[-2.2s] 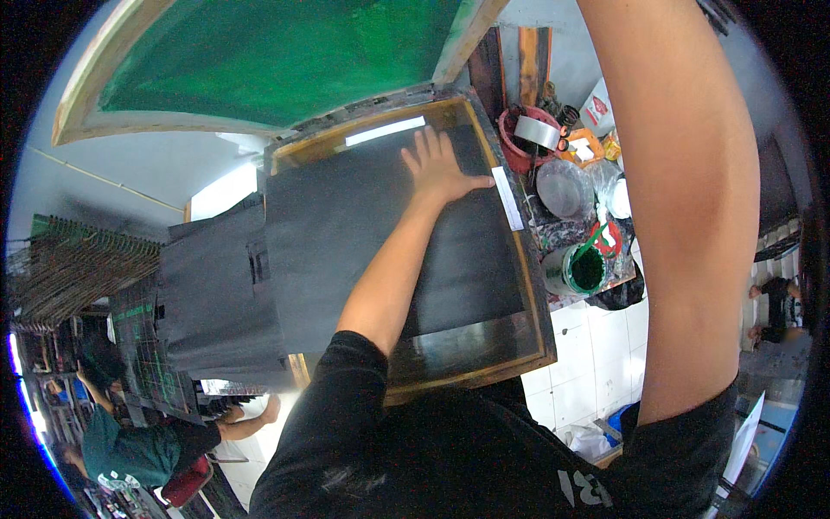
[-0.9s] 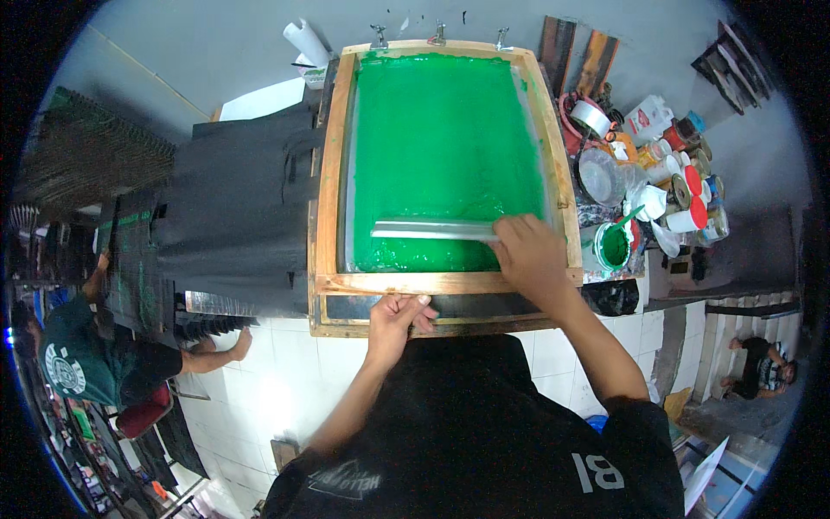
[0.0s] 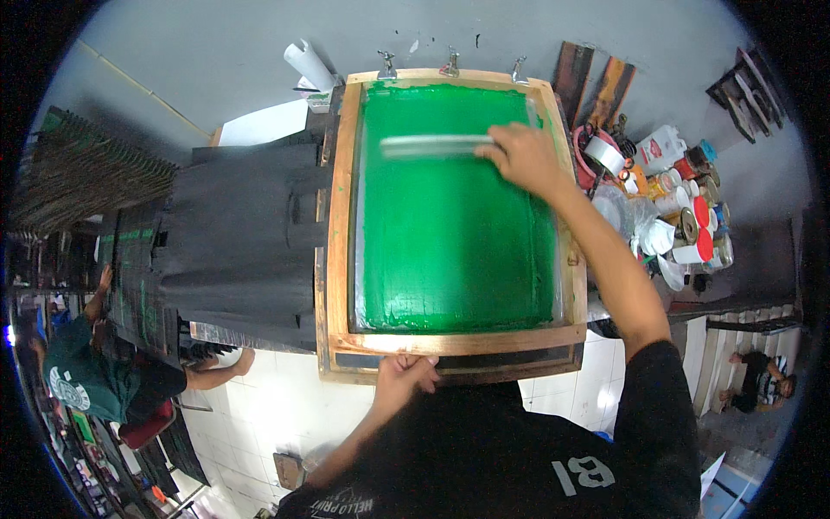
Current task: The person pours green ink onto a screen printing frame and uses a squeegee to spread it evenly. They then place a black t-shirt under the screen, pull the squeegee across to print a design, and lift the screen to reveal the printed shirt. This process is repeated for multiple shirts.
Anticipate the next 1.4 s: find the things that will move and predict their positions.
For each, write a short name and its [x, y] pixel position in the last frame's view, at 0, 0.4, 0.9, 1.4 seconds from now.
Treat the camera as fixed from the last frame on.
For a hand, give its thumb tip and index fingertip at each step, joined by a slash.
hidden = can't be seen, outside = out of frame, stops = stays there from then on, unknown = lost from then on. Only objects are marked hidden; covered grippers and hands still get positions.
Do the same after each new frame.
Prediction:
metal squeegee: [451, 145] [447, 81] [445, 112] [449, 189]
left hand: [432, 358]/[434, 370] [408, 329]/[418, 312] [414, 112]/[407, 103] [411, 192]/[403, 182]
right hand: [480, 151]/[495, 138] [471, 86]/[486, 77] [466, 119]/[493, 110] [471, 198]/[502, 187]

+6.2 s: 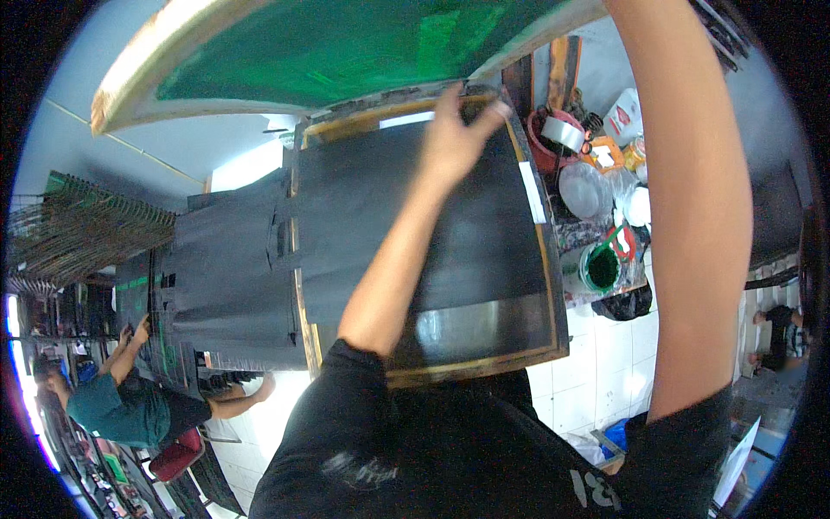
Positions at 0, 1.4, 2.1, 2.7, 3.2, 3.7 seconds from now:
wooden screen printing frame with green ink: [344, 45] [430, 217] [419, 217] stops
metal squeegee: hidden [398, 173] [400, 100] [395, 158] [409, 277] [422, 316]
left hand: [501, 116]/[460, 89] [414, 361]/[420, 365] [347, 170]/[349, 162] [365, 164]/[359, 158] [372, 287]/[371, 276] [376, 350]/[338, 312]
right hand: outside [424, 172]/[437, 160] [409, 107]/[429, 94] [413, 162]/[439, 144] [440, 278]/[457, 260] [462, 326]/[459, 310]

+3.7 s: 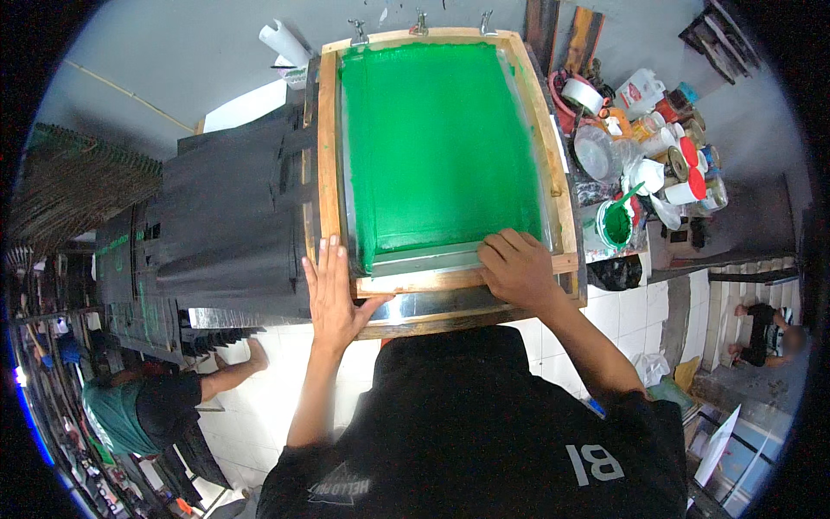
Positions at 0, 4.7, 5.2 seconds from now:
metal squeegee: [444, 258] hidden [451, 222]
left hand: [389, 297]/[355, 249] [550, 82]/[505, 47] [446, 288]/[449, 299]

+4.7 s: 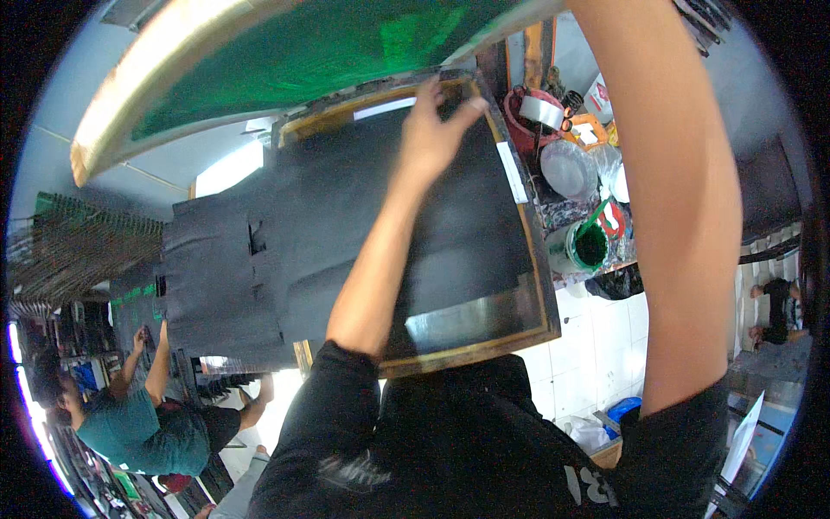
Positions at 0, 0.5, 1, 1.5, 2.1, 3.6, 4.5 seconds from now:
wooden screen printing frame with green ink: hidden [406, 199] [399, 201] [400, 208] [400, 208] [388, 189] hidden
metal squeegee: hidden [404, 273] [395, 276] [369, 97] [366, 119] [384, 310] hidden
black fabric bag: [396, 227] hidden hidden hidden hidden hidden [335, 246]
left hand: [488, 114]/[444, 84] [413, 332]/[418, 341] [417, 339]/[419, 358] [396, 352]/[414, 350] [338, 126]/[333, 119] [331, 349]/[235, 333] [187, 267]/[171, 269]

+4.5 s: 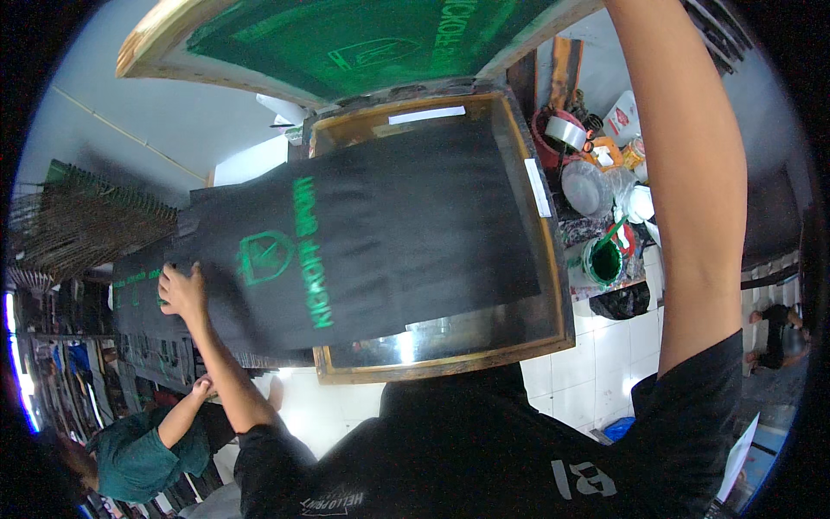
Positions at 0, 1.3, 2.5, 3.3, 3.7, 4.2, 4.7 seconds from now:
wooden screen printing frame with green ink: hidden [371, 47] [430, 212] [418, 213] [418, 213] [418, 213] [413, 196]
metal squeegee: hidden hidden [399, 118] [397, 128] [405, 199] [425, 309] [416, 271]
black fabric bag: [363, 247] [135, 354] hidden hidden hidden hidden hidden
left hand: [200, 260]/[183, 260] [505, 117]/[463, 94] [411, 357]/[427, 353] [372, 132]/[366, 125] [377, 208]/[371, 198] [390, 337]/[386, 309] [355, 337]/[251, 325]

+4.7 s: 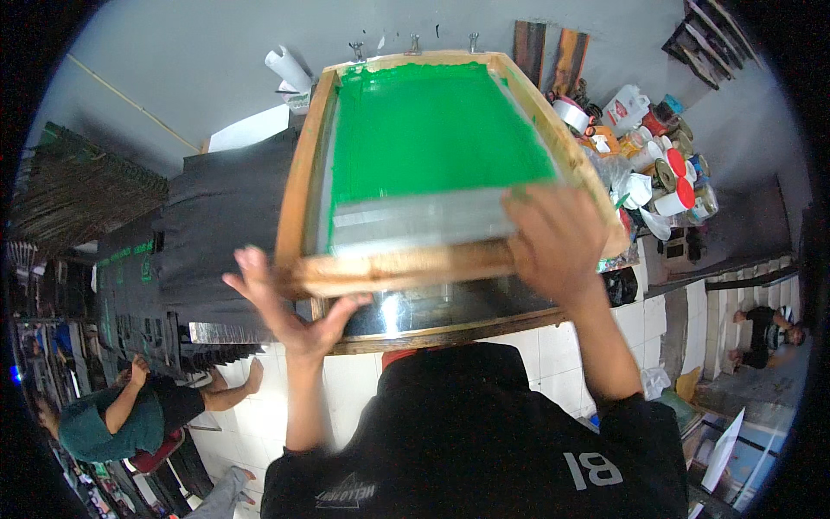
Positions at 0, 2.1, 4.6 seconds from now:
black fabric bag: [223, 231] [213, 230] [447, 191]
left hand: [364, 297]/[255, 272] [232, 241]/[236, 241] [514, 93]/[476, 64]

